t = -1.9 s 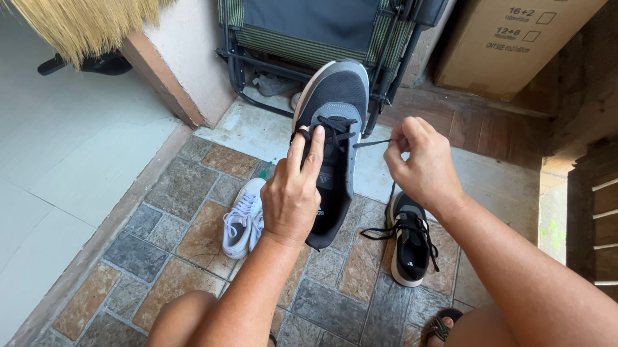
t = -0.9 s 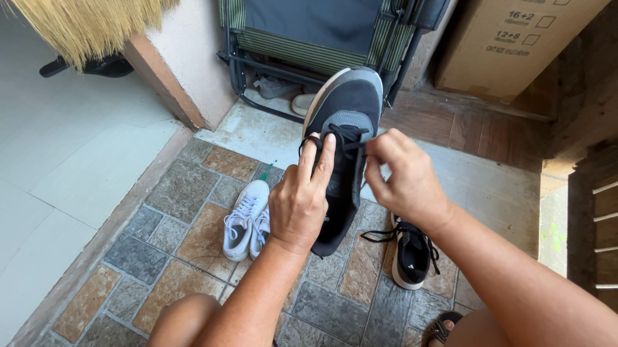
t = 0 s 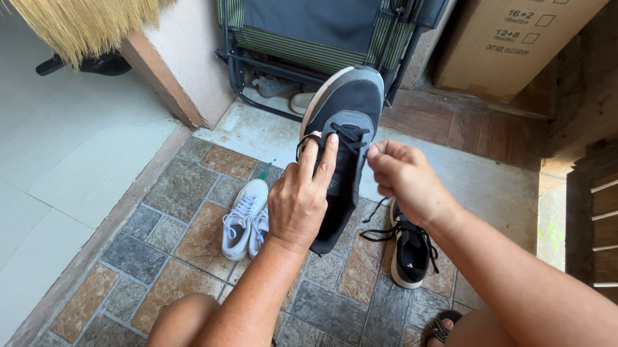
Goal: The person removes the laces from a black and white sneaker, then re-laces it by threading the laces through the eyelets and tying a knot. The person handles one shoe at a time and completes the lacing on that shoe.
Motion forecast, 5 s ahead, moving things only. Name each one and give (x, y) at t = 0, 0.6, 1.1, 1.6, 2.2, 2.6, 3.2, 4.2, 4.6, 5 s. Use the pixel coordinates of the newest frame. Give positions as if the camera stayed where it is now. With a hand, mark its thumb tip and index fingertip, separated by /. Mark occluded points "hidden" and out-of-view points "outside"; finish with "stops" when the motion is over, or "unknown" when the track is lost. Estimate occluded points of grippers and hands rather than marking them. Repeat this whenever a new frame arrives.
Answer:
black and grey sneaker with white stripes: (340, 154) (345, 157) (349, 157) (353, 157) (354, 162) (353, 160) (338, 151) (341, 156) stops
left hand: (311, 173)/(330, 134) (312, 173)/(329, 135) (323, 175)/(331, 148) (328, 177)/(336, 154) (334, 179)/(343, 155) (333, 177)/(347, 148) (306, 172)/(327, 133) (310, 172)/(334, 136) stops
right hand: (368, 151)/(370, 157) (384, 159)/(379, 162) (357, 163)/(363, 147) (360, 163)/(370, 149) (360, 170)/(366, 165) (368, 172)/(375, 176) (367, 163)/(370, 150) (368, 158)/(368, 168) (374, 160)/(370, 165) (369, 160)/(371, 158)

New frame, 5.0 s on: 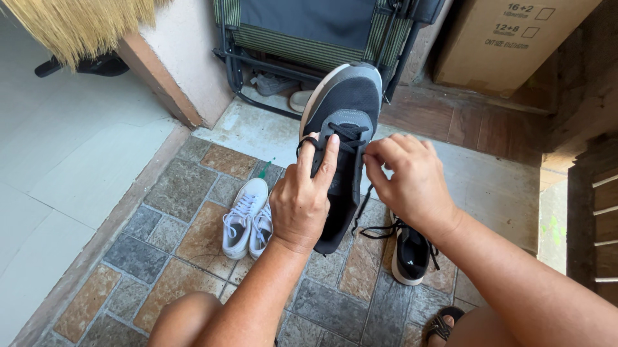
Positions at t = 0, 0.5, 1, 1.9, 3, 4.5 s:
black and grey sneaker with white stripes: (341, 152) (340, 152) (341, 156) (340, 154) (337, 152) (330, 161)
left hand: (311, 172)/(333, 135) (307, 173)/(322, 130) (310, 169)/(318, 134) (311, 173)/(332, 140) (312, 169)/(333, 137) (304, 170)/(305, 150)
right hand: (368, 158)/(370, 155) (370, 159)/(370, 161) (376, 152)/(372, 165) (374, 147)/(370, 157) (369, 160)/(369, 158) (380, 167)/(374, 169)

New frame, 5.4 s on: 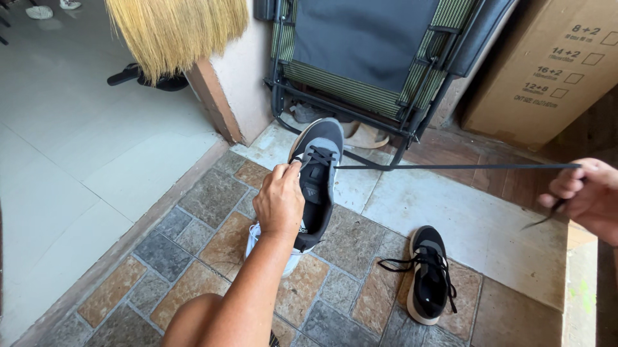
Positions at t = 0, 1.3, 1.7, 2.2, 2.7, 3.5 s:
black and grey sneaker with white stripes: (316, 179) (362, 192) (384, 198) (376, 184) (367, 186) (363, 182)
black shoelace: (425, 167) (374, 174) (405, 185) (379, 177) stops
left hand: (296, 177)/(297, 165) (343, 195)/(340, 186) (380, 203)/(374, 190) (351, 205)/(361, 205) (369, 207)/(371, 191) (346, 182)/(361, 177)
right hand: (586, 169)/(581, 184) (426, 203)/(429, 180) (389, 218)/(394, 199) (386, 220)/(402, 182) (381, 229)/(397, 193) (382, 211)/(380, 193)

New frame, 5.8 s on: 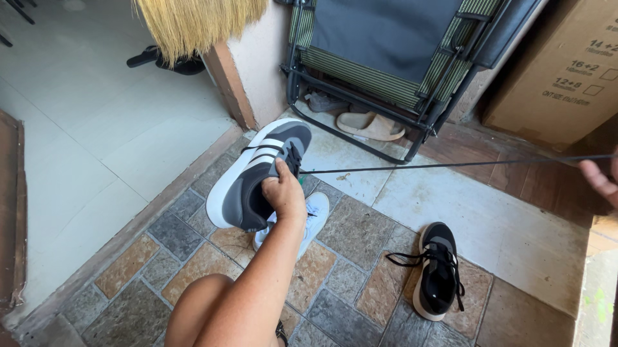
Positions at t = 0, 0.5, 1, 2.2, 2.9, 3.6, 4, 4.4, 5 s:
black and grey sneaker with white stripes: (263, 173) (360, 173) (356, 170) (364, 174) (363, 177) stops
black shoelace: hidden (389, 172) (382, 165) (394, 166) (402, 166) (393, 169) (397, 167) (395, 169) (394, 171)
left hand: (279, 158)/(286, 167) (343, 169)/(356, 164) (359, 178)/(358, 165) (374, 189)/(376, 178) (369, 193)/(382, 195) (352, 175)/(371, 169) (364, 180)/(377, 175) (358, 178)/(372, 173) (368, 181)/(375, 177)

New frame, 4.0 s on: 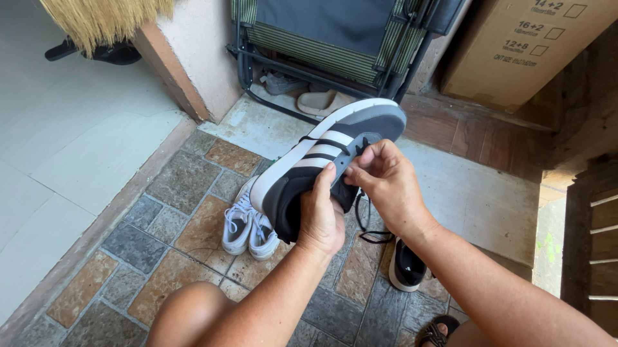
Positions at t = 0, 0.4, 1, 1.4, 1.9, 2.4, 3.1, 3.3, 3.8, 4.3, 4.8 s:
black and grey sneaker with white stripes: (324, 164) (323, 166) (324, 165) (326, 165) (322, 173) (363, 213) (368, 228) (362, 229) (369, 233) (381, 241) (385, 241)
black shoelace: (362, 148) (360, 151) (359, 154) (350, 158) (346, 161) (382, 187) (376, 225) (374, 226) (376, 211) (383, 211) (385, 216)
left hand: (328, 166)/(341, 158) (321, 164)/(336, 157) (333, 166)/(340, 161) (333, 168)/(342, 163) (338, 170)/(347, 168) (362, 198)/(366, 204) (363, 203)/(370, 211) (349, 194)/(361, 205) (357, 199)/(365, 209) (367, 207)/(375, 214) (376, 213)/(383, 221)
right hand: (350, 169)/(363, 164) (345, 176)/(359, 168) (353, 171)/(362, 158) (349, 175)/(354, 165) (348, 173)/(346, 169) (437, 112)/(438, 111) (384, 192)/(368, 182) (373, 212)/(360, 203) (382, 168)/(379, 163) (391, 148)/(391, 145) (382, 151)/(382, 148)

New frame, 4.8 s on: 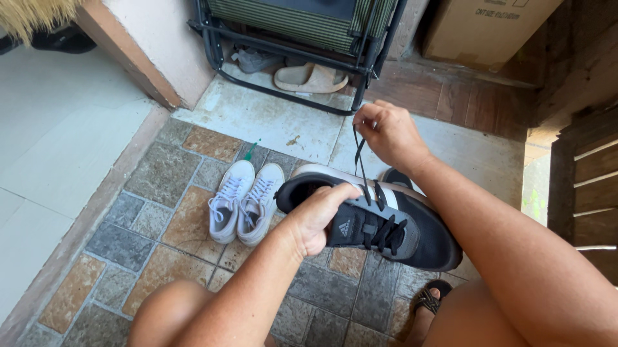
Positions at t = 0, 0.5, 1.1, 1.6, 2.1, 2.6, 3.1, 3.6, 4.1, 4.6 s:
black and grey sneaker with white stripes: (368, 218) (347, 193) (319, 175) (302, 146) (263, 128) (264, 130) (250, 122) (228, 131) (240, 129) (223, 128)
black shoelace: (367, 191) (359, 184) (345, 168) (325, 170) (316, 134) (320, 147) (343, 135) (342, 132) (339, 140) (343, 141)
left hand: (357, 189)/(365, 197) (348, 179)/(355, 180) (323, 162)/(326, 164) (284, 138)/(295, 134) (274, 136)/(265, 119) (269, 134)/(260, 118) (254, 128)/(244, 114) (230, 125)/(230, 117) (234, 128)/(235, 122) (235, 124)/(223, 117)
right hand: (359, 123)/(359, 120) (361, 164)/(348, 158) (378, 151)/(371, 144) (347, 213)/(351, 212) (370, 170)/(371, 167) (386, 183)/(390, 202) (453, 166)/(449, 183) (454, 151)/(450, 165) (443, 167)/(446, 177) (468, 169)/(469, 177)

